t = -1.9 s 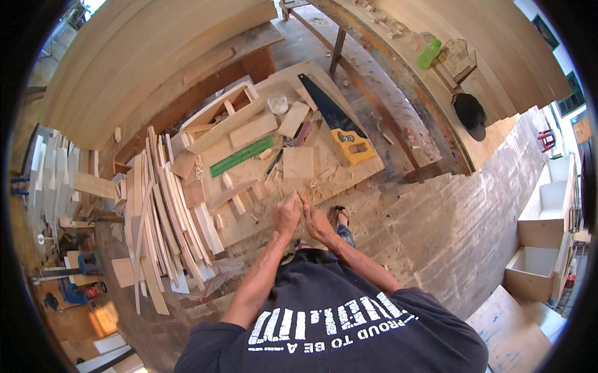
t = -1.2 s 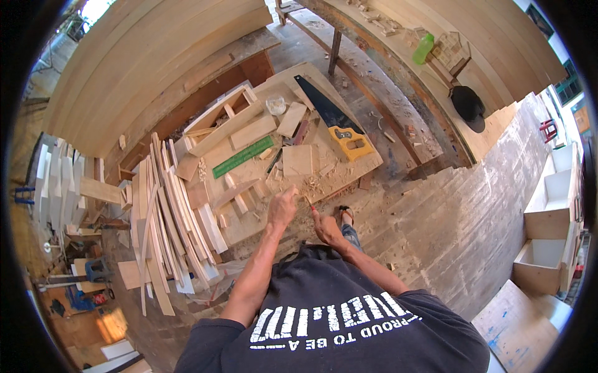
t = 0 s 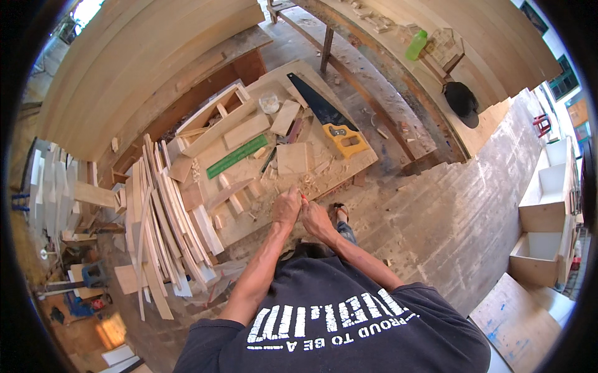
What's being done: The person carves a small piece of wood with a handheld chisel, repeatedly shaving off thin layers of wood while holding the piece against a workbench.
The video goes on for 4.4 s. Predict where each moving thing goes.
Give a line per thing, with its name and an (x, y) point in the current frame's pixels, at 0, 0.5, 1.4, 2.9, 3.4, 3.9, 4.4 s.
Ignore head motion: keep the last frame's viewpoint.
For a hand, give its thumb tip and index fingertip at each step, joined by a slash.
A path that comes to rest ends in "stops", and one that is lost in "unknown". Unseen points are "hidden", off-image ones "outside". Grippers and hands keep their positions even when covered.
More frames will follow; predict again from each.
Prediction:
small carved wood piece: (296, 190) (297, 189) (297, 191) (284, 196) stops

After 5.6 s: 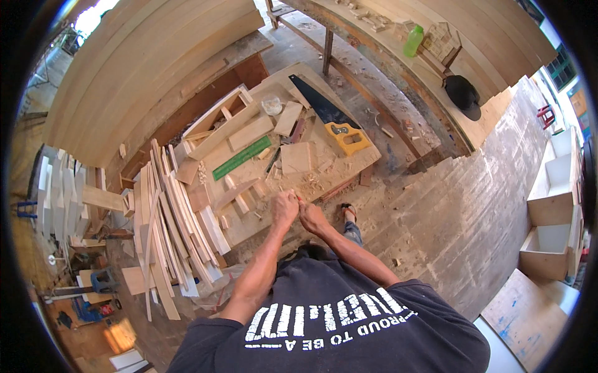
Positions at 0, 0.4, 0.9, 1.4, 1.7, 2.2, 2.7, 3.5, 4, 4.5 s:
red utility knife: (300, 199) (298, 199) (303, 208) (323, 190) (310, 179) (311, 176) (325, 168) (315, 159) (315, 159) (314, 167)
small carved wood piece: (292, 193) (290, 192) (291, 197) (289, 189) (285, 187) (289, 181) (298, 180) (294, 183) (293, 181) (288, 179)
left hand: (293, 191)/(292, 198) (291, 190)/(290, 199) (288, 195)/(290, 197) (279, 185)/(292, 192) (273, 185)/(286, 187) (285, 186)/(295, 181) (293, 183)/(302, 181) (296, 188)/(292, 181) (294, 188)/(289, 178) (286, 184)/(290, 176)
right hand: (299, 201)/(303, 213) (300, 204)/(303, 213) (303, 212)/(307, 221) (311, 198)/(312, 200) (297, 189)/(297, 192) (294, 191)/(296, 193) (308, 178)/(308, 179) (304, 167)/(305, 177) (302, 172)/(303, 177) (299, 183)/(300, 188)

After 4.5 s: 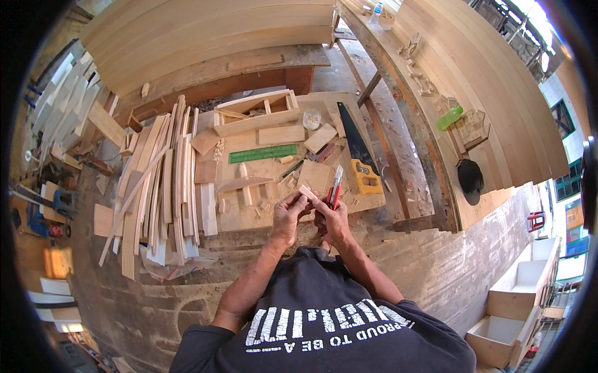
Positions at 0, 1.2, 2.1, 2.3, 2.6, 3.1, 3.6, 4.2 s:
red utility knife: (335, 192) (302, 222) (298, 218) (311, 218) (304, 225) (299, 220) (310, 212) (330, 226)
small carved wood piece: (307, 193) (292, 217) (291, 218) (288, 214) stops
left hand: (304, 197)/(309, 191) (291, 215)/(291, 216) (293, 216)/(293, 217) (290, 215)/(291, 216) (289, 215)/(288, 217) (289, 216)/(286, 219) (288, 215)/(289, 214) (290, 211)/(292, 214)
right hand: (316, 200)/(314, 205) (304, 227)/(308, 234) (301, 223)/(303, 229) (313, 221)/(310, 232) (304, 227)/(312, 232) (300, 224)/(308, 232) (309, 214)/(311, 223) (327, 233)/(329, 229)

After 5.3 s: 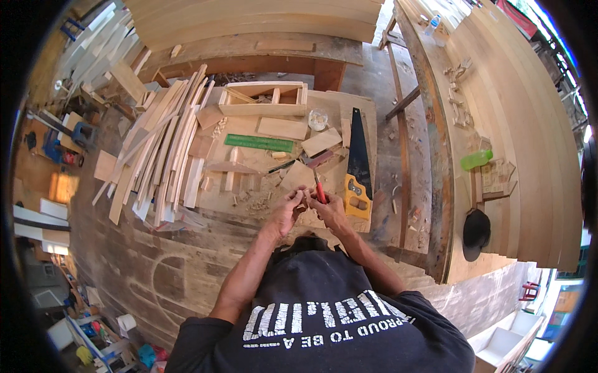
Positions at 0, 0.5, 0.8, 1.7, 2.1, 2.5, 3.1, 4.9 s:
red utility knife: (320, 190) (327, 191) (307, 200) (325, 188) (314, 191) stops
small carved wood piece: (305, 197) (305, 201) (293, 206) (260, 188) (279, 187) (283, 190) (273, 190) hidden
left hand: (301, 192)/(308, 189) (299, 196)/(301, 191) (291, 202)/(292, 197) (256, 188)/(256, 179) (273, 187)/(274, 184) (280, 190)/(278, 186) (266, 194)/(265, 190) (272, 194)/(271, 189)
right hand: (309, 198)/(312, 198) (314, 199)/(314, 199) (297, 211)/(300, 206) (322, 196)/(331, 187) (288, 197)/(291, 187) (287, 195)/(291, 187) (276, 191)/(274, 183) unknown

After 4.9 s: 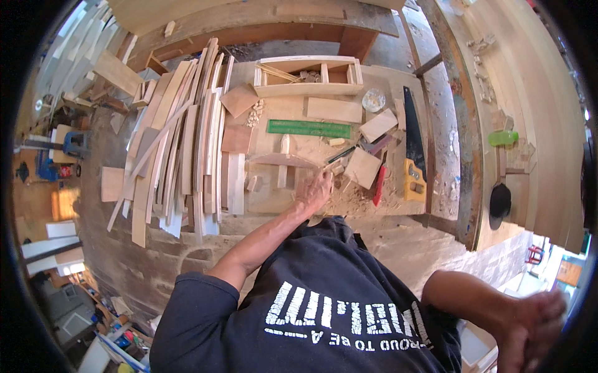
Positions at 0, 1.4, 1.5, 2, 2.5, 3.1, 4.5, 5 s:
red utility knife: (379, 185) (379, 185) (379, 185) (379, 185) (379, 185) (379, 185) (390, 182) (348, 220)
small carved wood piece: hidden (295, 191) (297, 189) (272, 187) (290, 183) (292, 187) (330, 198) (329, 195)
left hand: (329, 184)/(327, 178) (298, 192)/(299, 191) (296, 191)/(300, 191) (276, 190)/(274, 181) (285, 190)/(284, 179) (284, 189)/(284, 177) (334, 198)/(333, 195) (331, 197)/(329, 192)

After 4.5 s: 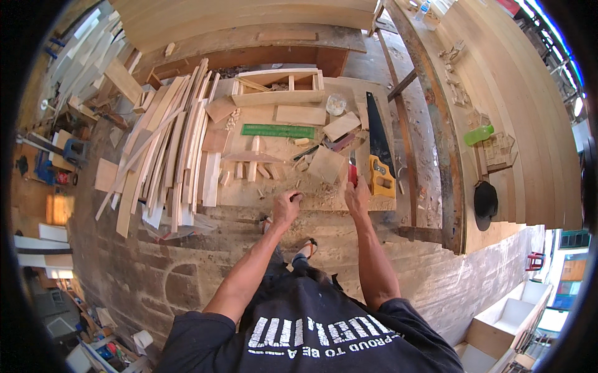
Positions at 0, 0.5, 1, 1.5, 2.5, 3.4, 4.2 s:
red utility knife: (352, 173) (314, 214) (306, 212) (305, 209) (306, 205) (304, 211) (294, 202)
small carved wood piece: (298, 197) (296, 193) (301, 196) (302, 195) (302, 195) (299, 199) (285, 197)
left hand: (301, 196)/(300, 194) (298, 195)/(297, 191) (301, 196)/(301, 194) (297, 196)/(298, 191) (303, 196)/(303, 195) (299, 200)/(300, 196) (285, 194)/(287, 193)
right hand: (349, 181)/(352, 180) (316, 218)/(308, 226) (308, 216)/(306, 220) (305, 215)/(305, 219) (305, 211)/(303, 218) (305, 217)/(303, 224) (301, 208)/(305, 212)

